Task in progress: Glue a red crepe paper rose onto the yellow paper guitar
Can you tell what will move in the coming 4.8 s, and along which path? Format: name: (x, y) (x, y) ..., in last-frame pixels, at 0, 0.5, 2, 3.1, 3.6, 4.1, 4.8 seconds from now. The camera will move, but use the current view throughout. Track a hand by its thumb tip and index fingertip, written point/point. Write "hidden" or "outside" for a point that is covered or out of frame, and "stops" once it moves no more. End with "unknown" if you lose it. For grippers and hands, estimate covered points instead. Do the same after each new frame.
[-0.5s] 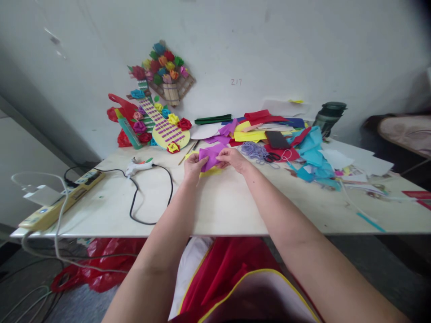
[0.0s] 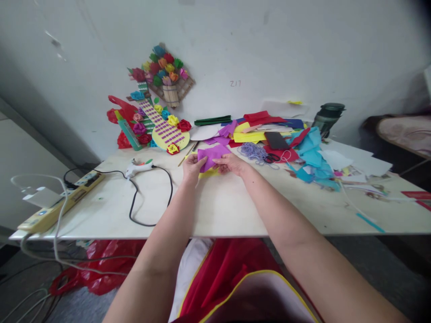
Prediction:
left hand: (208, 158)/(202, 159) (209, 159)/(202, 159) (214, 163)/(211, 162) (208, 161)/(210, 162) (212, 166)/(209, 160) (212, 166)/(211, 161) (217, 166)/(214, 166)

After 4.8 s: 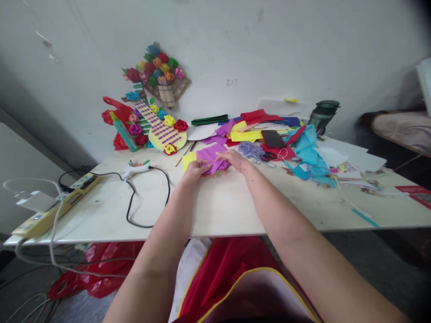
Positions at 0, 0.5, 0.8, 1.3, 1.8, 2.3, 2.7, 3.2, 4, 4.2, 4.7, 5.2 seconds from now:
left hand: (214, 166)/(211, 165) (214, 164)/(211, 165) (214, 165)/(211, 165) (212, 164)/(208, 165) (215, 167)/(211, 167) (203, 154)/(206, 162) (210, 162)/(208, 162) (210, 161)/(207, 161) (207, 158)/(208, 164) (212, 164)/(209, 165) stops
right hand: (215, 154)/(216, 161) (220, 164)/(214, 160) (218, 162)/(212, 160) (223, 154)/(218, 154) (211, 167)/(215, 167) (209, 161)/(218, 163) (210, 158)/(217, 162) (210, 159)/(215, 161) (211, 164)/(217, 163) stops

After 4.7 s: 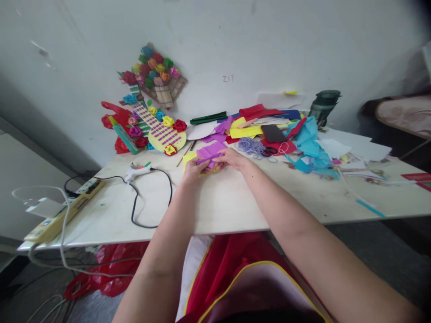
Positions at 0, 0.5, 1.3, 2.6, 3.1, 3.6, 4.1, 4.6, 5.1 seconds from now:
left hand: (211, 161)/(208, 161) (209, 163)/(207, 161) (204, 161)/(206, 158) (214, 164)/(210, 169) (213, 162)/(207, 169) (213, 161)/(208, 168) (216, 161)/(212, 167) (218, 168)/(211, 169) (217, 164)/(214, 171)
right hand: (211, 160)/(216, 159) (212, 161)/(215, 159) (217, 158)/(213, 155) (210, 164)/(212, 161) (212, 153)/(216, 160) (212, 151)/(217, 157) (209, 155)/(218, 158) (212, 156)/(218, 158) (210, 159)/(218, 159)

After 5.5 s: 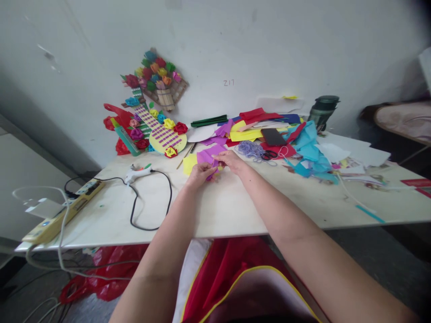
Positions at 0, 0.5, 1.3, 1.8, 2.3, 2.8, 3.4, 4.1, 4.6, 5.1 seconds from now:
left hand: (219, 168)/(214, 172) (218, 169)/(215, 171) (215, 165)/(211, 169) (218, 169)/(211, 172) (213, 167)/(213, 169) (214, 166)/(213, 165) (214, 169)/(208, 155) (216, 167)/(213, 162) (216, 167)/(215, 169) (214, 167)/(212, 167)

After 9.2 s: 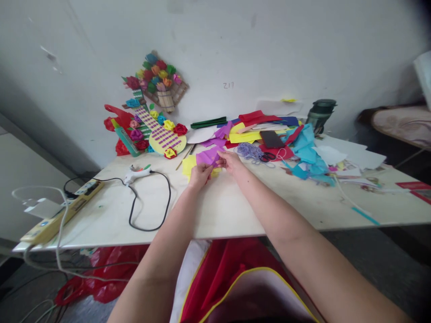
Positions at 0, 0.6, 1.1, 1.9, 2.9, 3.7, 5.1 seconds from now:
left hand: (214, 166)/(212, 172) (212, 164)/(208, 171) (213, 164)/(208, 170) (205, 167)/(205, 165) (207, 169)/(208, 166) (206, 172)/(208, 165) (207, 173)/(208, 165)
right hand: (217, 152)/(219, 153) (215, 151)/(216, 155) (222, 152)/(224, 153) (230, 155)/(229, 153) (241, 147)/(238, 142) (219, 165)/(211, 159) (220, 154)/(218, 152)

